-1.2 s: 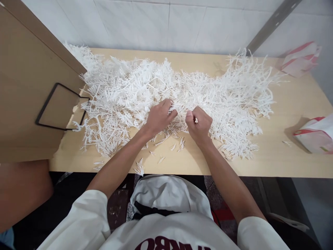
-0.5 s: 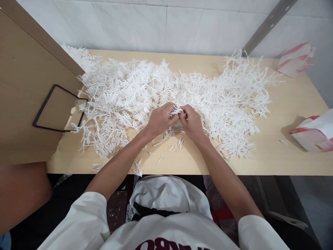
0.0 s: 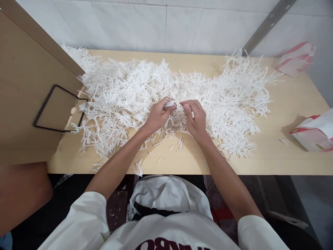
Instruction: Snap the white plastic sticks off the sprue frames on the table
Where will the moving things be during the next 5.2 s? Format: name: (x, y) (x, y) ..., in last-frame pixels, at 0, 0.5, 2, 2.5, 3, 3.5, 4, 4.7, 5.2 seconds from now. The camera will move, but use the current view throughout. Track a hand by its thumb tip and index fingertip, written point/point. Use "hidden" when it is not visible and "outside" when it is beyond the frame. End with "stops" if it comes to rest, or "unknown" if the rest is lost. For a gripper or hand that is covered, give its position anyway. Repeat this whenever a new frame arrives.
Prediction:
small white plastic sprue cluster: (170, 105) (164, 104) (168, 104) (163, 114) (173, 110) (175, 109) (177, 112) (175, 110) (172, 108)
left hand: (178, 106)/(175, 107) (171, 98)/(168, 102) (176, 101)/(172, 103) (167, 94)/(166, 102) (184, 113)/(177, 114) (185, 112)/(178, 115) (186, 116)/(181, 118) (183, 114)/(179, 114) (182, 112)/(176, 111)
right hand: (183, 107)/(179, 105) (180, 111)/(178, 116) (176, 112)/(178, 111) (177, 114)/(179, 122) (183, 106)/(181, 106) (186, 105)/(183, 113) (187, 104)/(183, 114) (187, 108)/(187, 118) (182, 107)/(180, 110)

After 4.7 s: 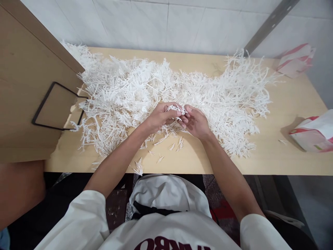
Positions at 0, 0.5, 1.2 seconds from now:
right hand: (188, 107)/(188, 117) (183, 106)/(181, 109) (186, 109)/(184, 115)

